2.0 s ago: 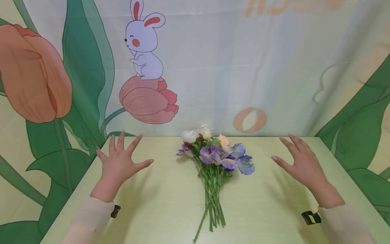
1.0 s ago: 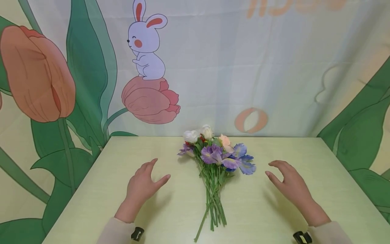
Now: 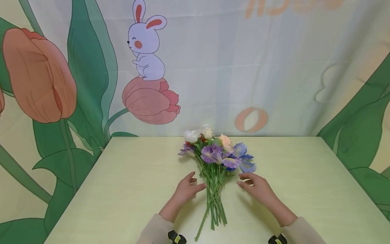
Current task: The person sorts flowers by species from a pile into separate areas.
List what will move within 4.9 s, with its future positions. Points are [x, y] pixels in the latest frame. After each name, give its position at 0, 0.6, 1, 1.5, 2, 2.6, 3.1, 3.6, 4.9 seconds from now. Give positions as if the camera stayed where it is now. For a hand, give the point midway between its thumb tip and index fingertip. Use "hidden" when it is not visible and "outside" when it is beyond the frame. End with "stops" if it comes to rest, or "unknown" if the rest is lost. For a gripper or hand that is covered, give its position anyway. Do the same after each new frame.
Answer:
bunch of mixed artificial flowers: [215, 169] [215, 169] [212, 167] [204, 168] [186, 167] [155, 168] [132, 167] [124, 165] [119, 168]
purple iris: [218, 166] [217, 167] [216, 164] [207, 164] [188, 164] [156, 165] [130, 165] [122, 163] [116, 166]
blue rose: hidden hidden hidden hidden hidden [162, 173] [138, 172] [131, 171] [129, 173]
peach rose: [225, 146] [224, 145] [222, 143] [217, 144] [203, 145] [172, 145] [149, 144] [144, 144] [144, 150]
left hand: [200, 173] [209, 173] [207, 171] [199, 172] [182, 173] [154, 174] [133, 174] [126, 171] [125, 182]
right hand: [235, 174] [226, 173] [233, 172] [237, 171] [242, 172] [245, 172] [250, 171] [252, 172] [254, 173]

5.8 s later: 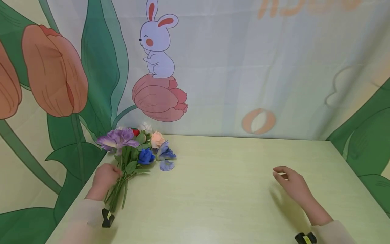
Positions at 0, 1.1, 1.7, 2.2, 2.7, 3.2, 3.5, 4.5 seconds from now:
purple iris: [121, 153] [165, 120] [198, 117] [210, 120] [214, 123] [216, 125] [217, 126] [256, 132]
left hand: [125, 170] [167, 139] [198, 137] [210, 141] [215, 143] [217, 143] [217, 143] [171, 154]
right hand: [267, 167] [255, 142] [234, 139] [221, 143] [216, 147] [216, 148] [217, 148] [252, 153]

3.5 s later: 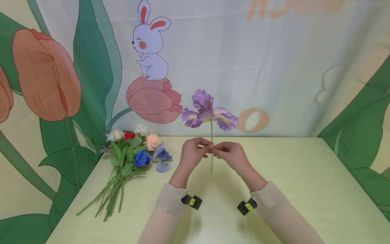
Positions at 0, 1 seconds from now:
purple iris: [211, 126] [249, 131]
left hand: [212, 143] [167, 155]
right hand: [212, 147] [246, 151]

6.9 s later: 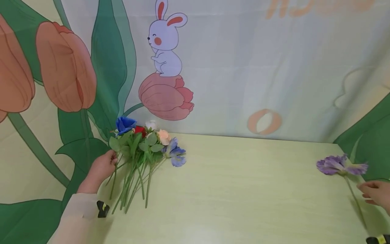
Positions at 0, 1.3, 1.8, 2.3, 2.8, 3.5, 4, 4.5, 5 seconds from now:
blue rose: [120, 148] [118, 157] [121, 155] [124, 139] [141, 132] [183, 133] [207, 137] [218, 137] [220, 138]
left hand: [124, 156] [124, 162] [124, 161] [130, 148] [146, 142] [184, 143] [206, 147] [215, 147] [218, 146]

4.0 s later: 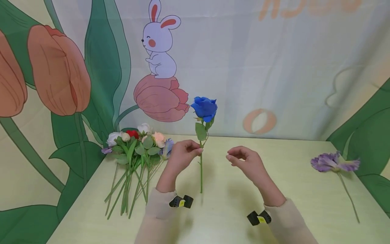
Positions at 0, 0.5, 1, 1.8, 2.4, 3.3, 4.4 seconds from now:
blue rose: [202, 138] [214, 138] [215, 138] [257, 148] [282, 156] [291, 169] [280, 171]
left hand: [202, 148] [211, 148] [214, 147] [159, 162] [151, 172] [152, 177] [150, 173]
right hand: [225, 152] [211, 156] [214, 156] [257, 163] [280, 169] [286, 179] [278, 181]

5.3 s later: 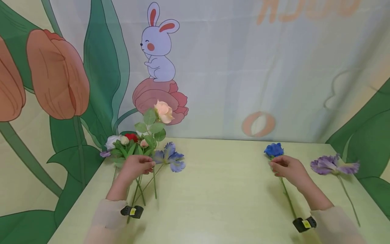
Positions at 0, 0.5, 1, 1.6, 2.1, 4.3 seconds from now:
peach rose: [154, 142] [183, 135] [206, 137] [210, 136] [218, 138] [260, 173]
left hand: [157, 160] [185, 156] [207, 158] [211, 159] [205, 155] [152, 179]
right hand: [264, 161] [231, 160] [211, 164] [212, 166] [220, 167] [263, 191]

